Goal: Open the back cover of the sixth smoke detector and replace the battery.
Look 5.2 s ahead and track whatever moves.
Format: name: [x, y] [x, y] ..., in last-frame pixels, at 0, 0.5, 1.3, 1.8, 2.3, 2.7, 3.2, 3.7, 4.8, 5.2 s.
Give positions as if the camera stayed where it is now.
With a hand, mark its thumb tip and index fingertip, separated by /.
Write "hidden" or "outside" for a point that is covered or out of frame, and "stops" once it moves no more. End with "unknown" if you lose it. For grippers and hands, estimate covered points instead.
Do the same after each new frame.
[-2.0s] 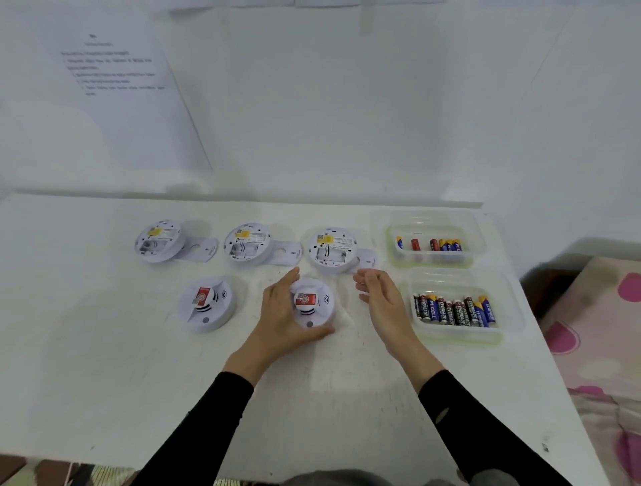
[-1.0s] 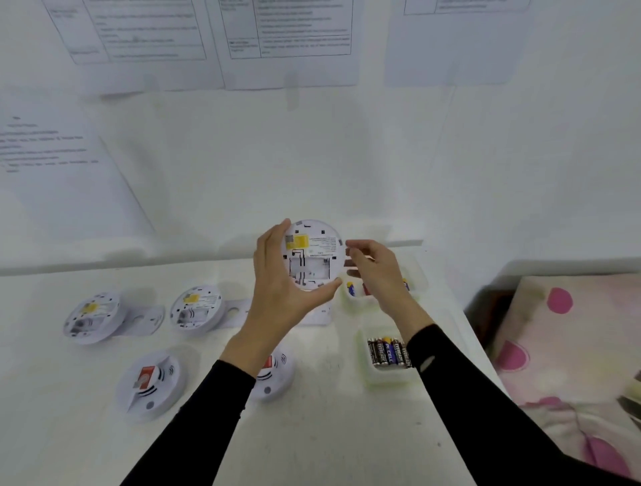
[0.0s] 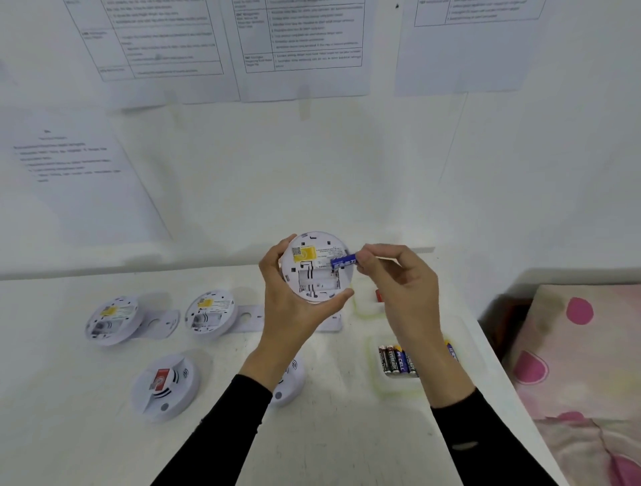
white round smoke detector: [317, 267] [318, 272] [320, 270] [321, 273] [322, 271] [324, 274] [331, 275] [332, 279] [274, 276] [277, 277]
white plastic back cover: [327, 322] [327, 322] [327, 322] [327, 322] [327, 322] [327, 322] [327, 322] [327, 322] [311, 319] [316, 314]
blue and yellow battery: [345, 261] [327, 286] [325, 290] [327, 290] [328, 290] [326, 291] [330, 293] [334, 296] [278, 293] [281, 293]
blue and yellow battery: hidden hidden hidden hidden hidden [385, 253] [337, 282] [334, 286] [277, 283] [281, 283]
left hand: [348, 296]/[294, 244] [345, 295]/[300, 244] [313, 275]/[303, 242] [312, 277]/[303, 248] [311, 273]/[305, 245] [300, 266]/[305, 247] [306, 267]/[315, 251] [316, 278]/[316, 255] [259, 277]/[252, 254] [263, 277]/[256, 254]
right hand: [364, 256]/[366, 250] [355, 261]/[340, 268] [338, 289]/[339, 287] [401, 269]/[387, 265] [403, 289]/[407, 290] [392, 244]/[394, 241] [329, 286]/[317, 276] [361, 277]/[353, 264] [315, 328]/[312, 311] [313, 320]/[313, 300]

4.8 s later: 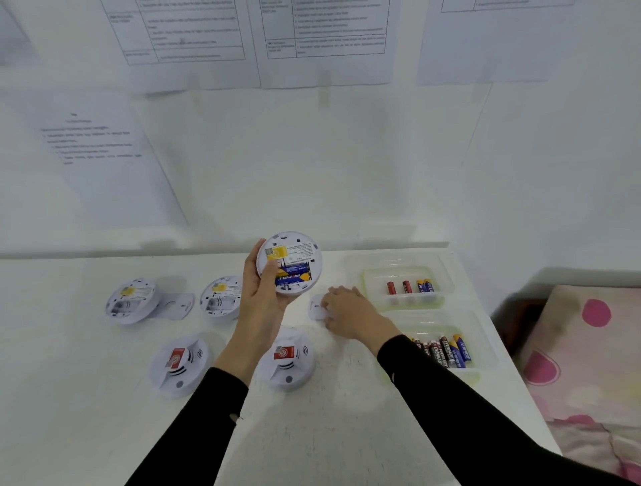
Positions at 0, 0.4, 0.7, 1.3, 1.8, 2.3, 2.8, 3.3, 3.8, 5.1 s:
white round smoke detector: [289, 263] [292, 263] [298, 261] [301, 262] [316, 260] [312, 260] [309, 259] [309, 260] [307, 262] [324, 265]
white plastic back cover: [322, 308] [327, 303] [328, 302] [353, 241] [320, 260] [315, 262] [314, 259] [312, 259] [313, 262] [340, 266]
left hand: [275, 263]/[268, 240] [278, 263]/[272, 240] [284, 261]/[277, 239] [270, 256]/[277, 241] [290, 256]/[294, 243] [280, 244]/[298, 240] [280, 246]/[291, 237] [280, 244]/[295, 230] [289, 252]/[294, 228] [332, 267]/[303, 236]
right hand: [326, 317]/[324, 300] [325, 309]/[325, 289] [330, 317]/[332, 304] [343, 249]/[363, 231] [305, 275]/[327, 243] [303, 283]/[326, 243] [302, 278]/[330, 236] [304, 278]/[330, 236] [297, 280]/[318, 241] [375, 239]/[332, 261]

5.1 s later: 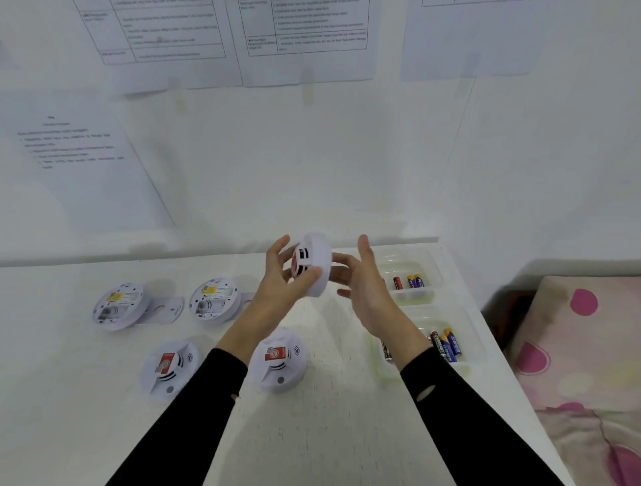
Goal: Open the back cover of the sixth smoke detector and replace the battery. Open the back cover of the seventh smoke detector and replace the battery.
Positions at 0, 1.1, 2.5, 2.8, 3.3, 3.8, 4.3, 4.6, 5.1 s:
white round smoke detector: [311, 265] [290, 295] hidden hidden hidden hidden hidden hidden hidden
white round smoke detector: [214, 301] [214, 301] [322, 301] [318, 288] [320, 267] [324, 255] [326, 255] [324, 255] [330, 258]
white plastic back cover: [245, 304] [245, 304] [348, 397] stops
red battery: [382, 285] [382, 285] [382, 285] [380, 277] [377, 260] [374, 237] [330, 269] [329, 273] [331, 275]
left hand: [319, 267]/[291, 235] [250, 296]/[222, 266] [345, 324]/[306, 274] [342, 312]/[299, 260] [347, 297]/[298, 240] [347, 287]/[304, 236] [348, 289]/[303, 228] [347, 292]/[305, 229] [348, 294]/[311, 230]
right hand: [362, 236]/[321, 260] [287, 294]/[277, 280] [358, 418]/[353, 391] [385, 286]/[376, 284] [378, 284]/[380, 280] [387, 228]/[392, 235] [344, 255]/[350, 258] [345, 262]/[347, 264] [349, 272]/[351, 255]

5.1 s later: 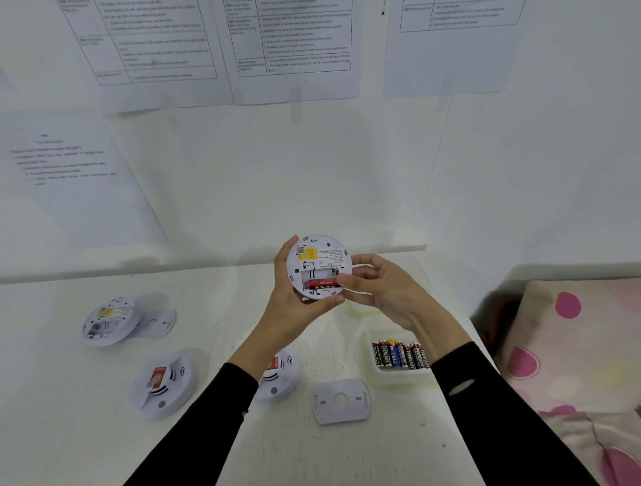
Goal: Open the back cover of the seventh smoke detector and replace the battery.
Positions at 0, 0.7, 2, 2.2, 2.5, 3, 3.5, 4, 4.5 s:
white round smoke detector: [319, 267] [329, 268] [314, 264] [318, 265] [326, 268] [325, 268] [326, 273] [296, 286] [285, 309]
red battery: [322, 284] [328, 285] [316, 282] [320, 283] [327, 286] [327, 283] [329, 291] [303, 302] [290, 325]
red battery: hidden hidden [379, 272] [358, 234] [329, 275] [326, 275] [330, 282] [302, 293] [287, 318]
left hand: [339, 302]/[301, 240] [344, 305]/[313, 239] [335, 297]/[301, 235] [338, 296]/[305, 237] [342, 300]/[314, 242] [316, 263]/[313, 240] [319, 271]/[314, 244] [287, 287]/[280, 262] [263, 302]/[267, 286]
right hand: [338, 280]/[341, 264] [344, 286]/[344, 267] [378, 265]/[375, 265] [366, 229]/[367, 221] [327, 270]/[322, 265] [354, 263]/[346, 253] [354, 271]/[345, 258] [327, 386]/[314, 366] [319, 414]/[320, 373]

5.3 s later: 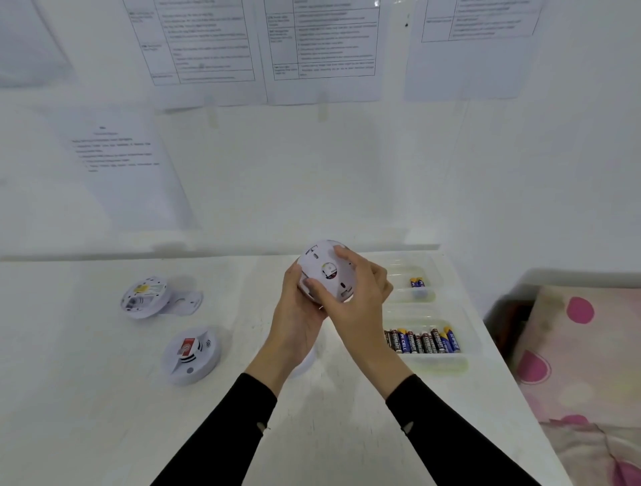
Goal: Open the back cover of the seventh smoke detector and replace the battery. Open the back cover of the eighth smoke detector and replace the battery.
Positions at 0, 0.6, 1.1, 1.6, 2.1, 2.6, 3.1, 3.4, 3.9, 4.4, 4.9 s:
white round smoke detector: [327, 272] [320, 268] [317, 271] [284, 267] [231, 279] [241, 292] stops
white round smoke detector: [145, 298] [145, 298] [145, 298] [145, 298] [145, 298] [145, 298] [148, 295] [159, 279] [278, 295] [325, 287] [335, 264]
white plastic back cover: [330, 271] [322, 266] [319, 270] [284, 264] hidden hidden hidden hidden hidden hidden hidden
white plastic back cover: [182, 303] [182, 303] [182, 303] [182, 303] [182, 303] [182, 303] [183, 303] [198, 292] [337, 340] [338, 362] [345, 359]
blue and yellow battery: [414, 283] [414, 283] [414, 283] [414, 283] [414, 283] [414, 283] [414, 283] [414, 283] [414, 283] [414, 283] [398, 276]
left hand: [303, 264]/[325, 260] [287, 256]/[321, 252] [292, 250]/[326, 248] [262, 247]/[293, 247] [242, 298]/[217, 259] [250, 301]/[229, 273] [159, 307]/[144, 295] [174, 295]/[150, 272] [290, 325]/[270, 272] [343, 316]/[313, 264] [360, 294]/[321, 245]
right hand: [306, 282]/[334, 250] [313, 285]/[333, 252] [301, 285]/[328, 254] [267, 272]/[302, 243] [280, 265]/[268, 270] [251, 293]/[245, 289] [172, 314]/[179, 298] [192, 303]/[196, 281] [330, 357]/[338, 337] [342, 353]/[340, 343] [414, 272]/[410, 275]

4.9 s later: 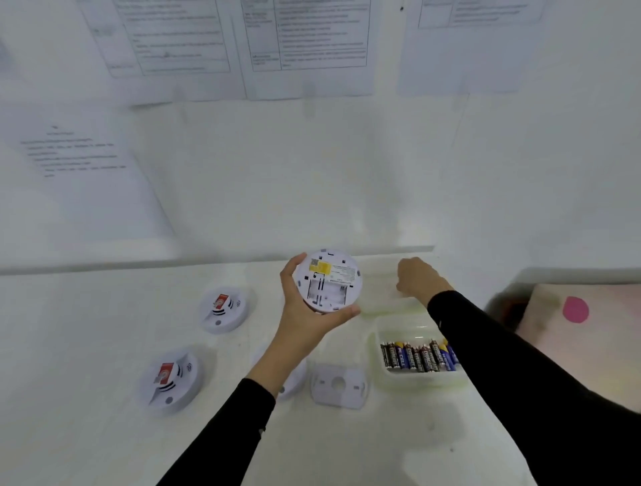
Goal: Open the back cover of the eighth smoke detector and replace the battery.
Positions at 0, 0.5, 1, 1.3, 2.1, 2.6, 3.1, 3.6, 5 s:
white round smoke detector: [327, 281] [328, 263] [335, 260] [329, 261] [331, 262] [335, 268] [332, 267] [337, 268] [337, 269]
blue and yellow battery: [394, 287] [373, 281] [345, 274] [332, 279] [329, 280] [336, 284] [332, 284] [339, 284] [339, 285]
blue and yellow battery: [418, 290] [418, 290] [418, 290] [418, 290] hidden hidden hidden [360, 256] [340, 276]
left hand: [355, 313]/[311, 259] [304, 255]/[309, 242] [309, 250]/[315, 233] [301, 249]/[310, 233] [303, 247]/[315, 235] [312, 252]/[323, 242] [308, 252]/[321, 241] [315, 250]/[330, 243] [328, 268]/[328, 246]
right hand: [410, 279]/[406, 282] [415, 285]/[412, 288] [360, 268]/[362, 265] [349, 274]/[349, 273] [343, 280]/[346, 280] [421, 279]/[413, 288] [418, 277]/[411, 277] [372, 251]/[369, 239] [369, 266]/[363, 251]

